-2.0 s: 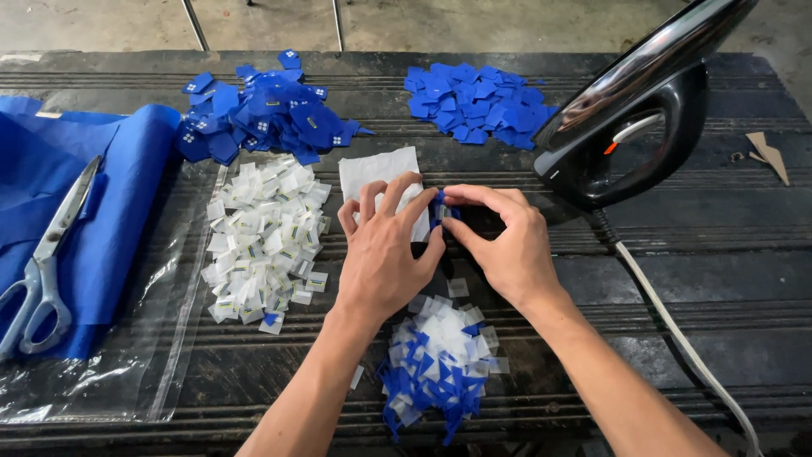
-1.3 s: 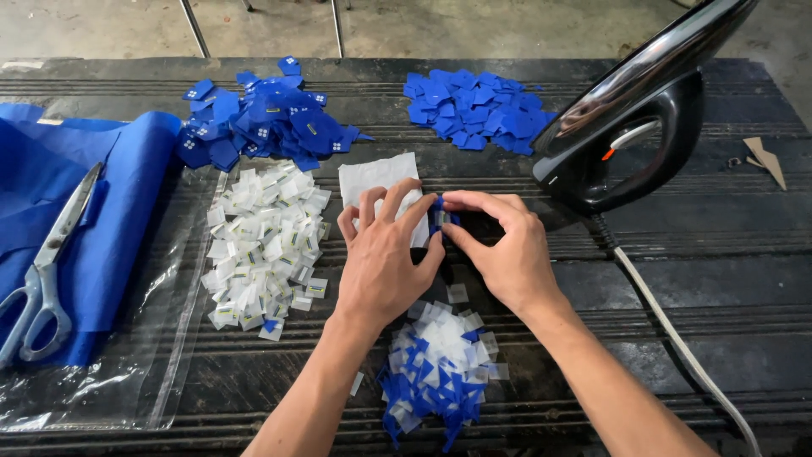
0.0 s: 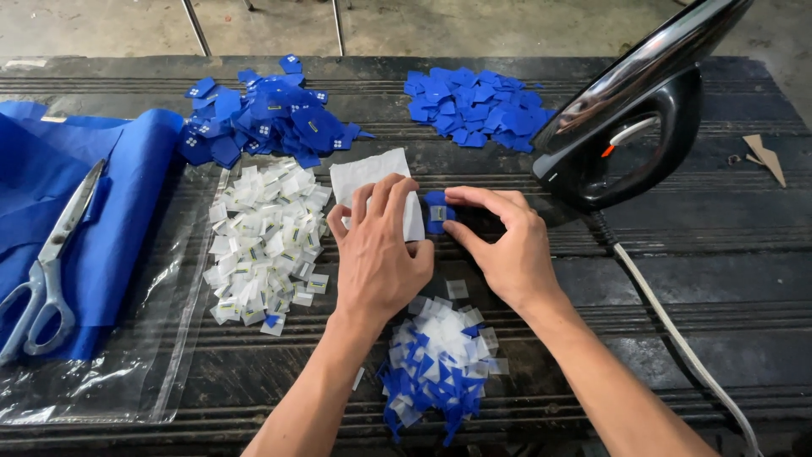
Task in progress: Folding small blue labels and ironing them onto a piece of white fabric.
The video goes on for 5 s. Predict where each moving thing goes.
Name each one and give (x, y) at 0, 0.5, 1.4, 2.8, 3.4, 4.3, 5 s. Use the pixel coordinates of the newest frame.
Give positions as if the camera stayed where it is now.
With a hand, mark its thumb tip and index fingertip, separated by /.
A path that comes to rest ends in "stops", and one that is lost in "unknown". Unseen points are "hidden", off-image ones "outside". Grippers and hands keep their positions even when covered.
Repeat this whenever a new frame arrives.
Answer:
white pressing cloth: (374, 193) (361, 182) (432, 187) (442, 222) (442, 229) stops
black electric iron: (631, 117) (631, 117) (631, 117) (631, 117) (631, 117) (631, 117) (549, 144)
left hand: (410, 251)/(416, 187) (380, 213)/(392, 190) (427, 229)/(456, 194) (411, 207)/(396, 180) (436, 229)/(432, 204) stops
right hand: (443, 222)/(445, 195) (447, 224)/(450, 194) (491, 177)/(461, 201) (473, 207)/(487, 185) (456, 221)/(463, 205) (631, 175)/(668, 194) (573, 110)/(575, 113)

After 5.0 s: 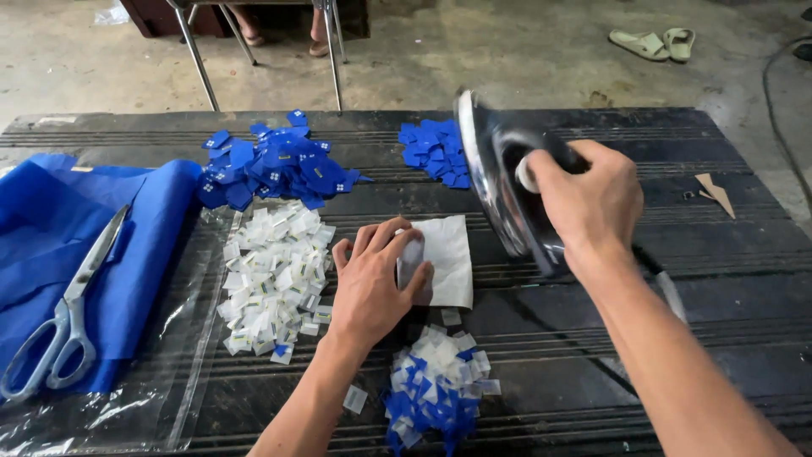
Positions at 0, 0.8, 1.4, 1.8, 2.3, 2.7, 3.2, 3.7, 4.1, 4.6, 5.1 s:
black electric iron: (523, 188) (546, 246) (542, 243) (540, 243) (539, 201) (579, 152) (596, 160) stops
left hand: (426, 267)/(420, 240) (427, 274)/(420, 237) (427, 272)/(420, 235) (429, 272)/(421, 235) (428, 270)/(419, 235) (429, 270)/(419, 236) (429, 270)/(420, 237) (429, 269)/(420, 238) (429, 269)/(419, 235) (440, 308)/(440, 255) (440, 294)/(441, 254)
right hand: (540, 161)/(542, 163) (527, 202)/(541, 226) (522, 196)/(532, 219) (520, 198)/(531, 217) (563, 150)/(562, 173) (632, 155)/(619, 166) (636, 185)/(617, 196) (643, 183)/(621, 197) (702, 208)/(688, 204) (482, 220)/(482, 227) (481, 236)/(479, 222)

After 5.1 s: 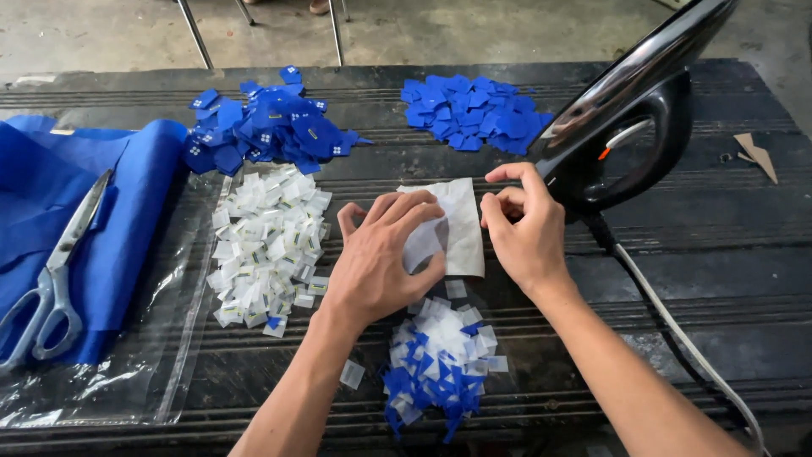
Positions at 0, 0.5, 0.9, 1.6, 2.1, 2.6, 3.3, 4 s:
white pressing cloth: (443, 228) (443, 224) (437, 201) (432, 187) (385, 198) (388, 205) (372, 208) (372, 208)
clear backing square: (455, 288) (448, 276) stops
left hand: (442, 263)/(444, 219) (448, 271)/(439, 222) (421, 231)/(435, 209) (411, 210)/(421, 211) (359, 229)/(382, 203) (346, 234)/(379, 211) (390, 208)/(418, 191) (440, 229)/(441, 203)
right hand: (489, 199)/(487, 183) (496, 201)/(486, 189) (508, 192)/(501, 181) (457, 217)/(454, 205) (452, 220)/(453, 215) (450, 220)/(450, 212) stops

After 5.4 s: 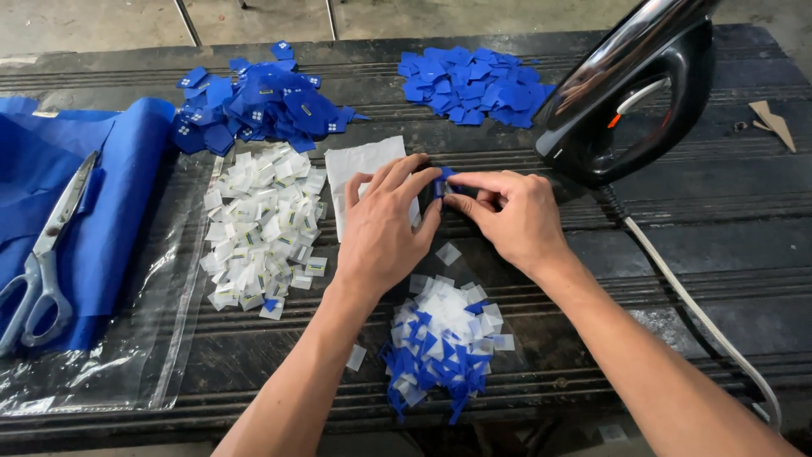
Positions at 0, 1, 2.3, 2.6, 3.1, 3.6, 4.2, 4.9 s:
small translucent label film: (445, 188) (442, 188) (441, 190) (443, 190) (443, 189) (441, 187) (447, 186) (467, 179)
left hand: (436, 206)/(440, 172) (435, 207)/(439, 171) (435, 206)/(436, 174) (433, 209)/(434, 178) (434, 207)/(434, 181) (434, 202)/(434, 183) (438, 203)/(433, 182) (436, 205)/(446, 192)
right hand: (453, 195)/(451, 180) (453, 190)/(451, 180) (449, 196)/(448, 184) (448, 197)/(449, 183) (442, 198)/(449, 186) (447, 194)/(448, 184) (452, 185)/(450, 181) (477, 173)/(472, 184)

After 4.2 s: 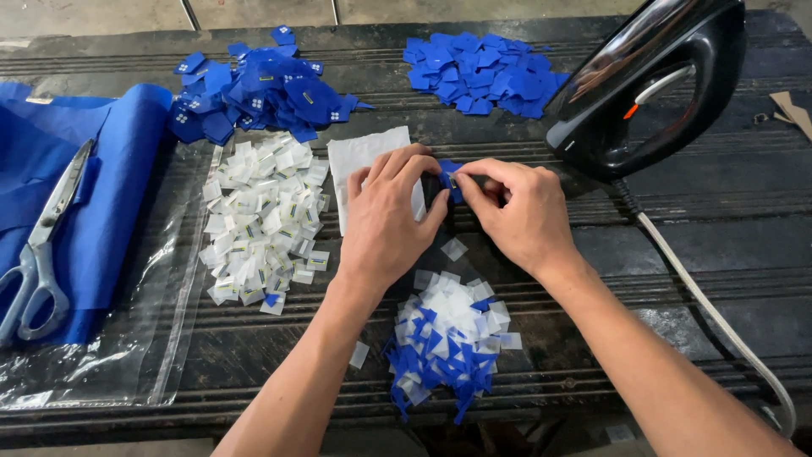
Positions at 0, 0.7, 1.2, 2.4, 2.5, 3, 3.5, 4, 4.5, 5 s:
small translucent label film: (454, 179) (475, 172) (476, 190) (456, 272) hidden hidden hidden hidden hidden hidden
clear backing square: (454, 249) (454, 249) (454, 249) (454, 249) (452, 249) (460, 269) hidden hidden hidden hidden
left hand: (444, 197)/(439, 174) (443, 199)/(453, 185) (437, 197)/(455, 187) (427, 196)/(453, 193) (426, 196)/(454, 192) (429, 197)/(455, 187) (445, 203)/(446, 145) (444, 202)/(444, 138) (446, 194)/(444, 134) (448, 196)/(448, 134)
right hand: (459, 177)/(457, 174) (485, 165)/(479, 177) (480, 173)/(478, 191) (464, 271)/(459, 260) (465, 255)/(455, 243) (469, 276)/(464, 275) (468, 176)/(467, 148) (459, 189)/(462, 168) (456, 182)/(460, 166) (465, 182)/(474, 137)

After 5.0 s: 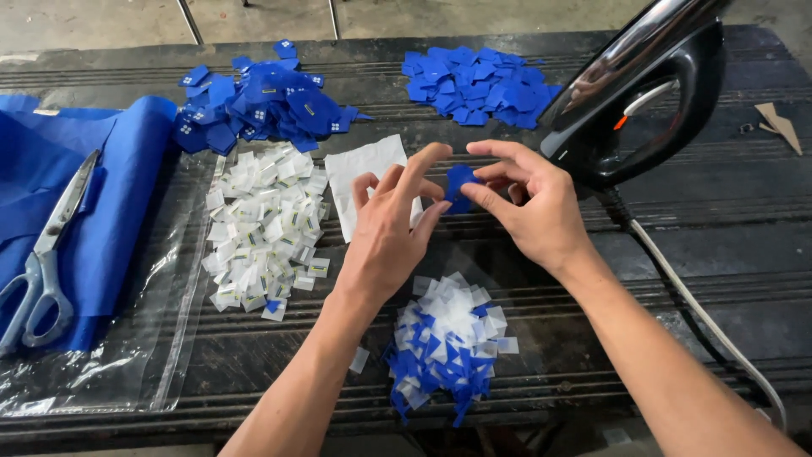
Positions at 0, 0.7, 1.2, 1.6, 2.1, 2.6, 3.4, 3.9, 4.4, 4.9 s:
white pressing cloth: (370, 184) (370, 184) (370, 184) (370, 184) (370, 184) (378, 177) (386, 174) stops
small blue fabric piece: (461, 189) (462, 188) (358, 126) (288, 91) (297, 93) stops
small blue fabric piece: hidden hidden hidden hidden hidden (469, 118) (448, 178) (449, 193) stops
left hand: (445, 204)/(445, 145) (446, 204)/(446, 145) (362, 151)/(369, 140) (297, 98)/(290, 106) (394, 166)/(397, 167) (437, 181)/(413, 168) (410, 188)/(416, 160) (407, 187)/(412, 177) (401, 186)/(405, 172) (343, 180)/(347, 161)
right hand: (462, 191)/(470, 148) (461, 192)/(460, 156) (482, 169)/(467, 159) (480, 175)/(468, 162) (479, 177)/(467, 163) (450, 165)/(464, 122) (455, 197)/(450, 179) (452, 203)/(450, 189) (449, 198)/(451, 180) (456, 190)/(454, 168)

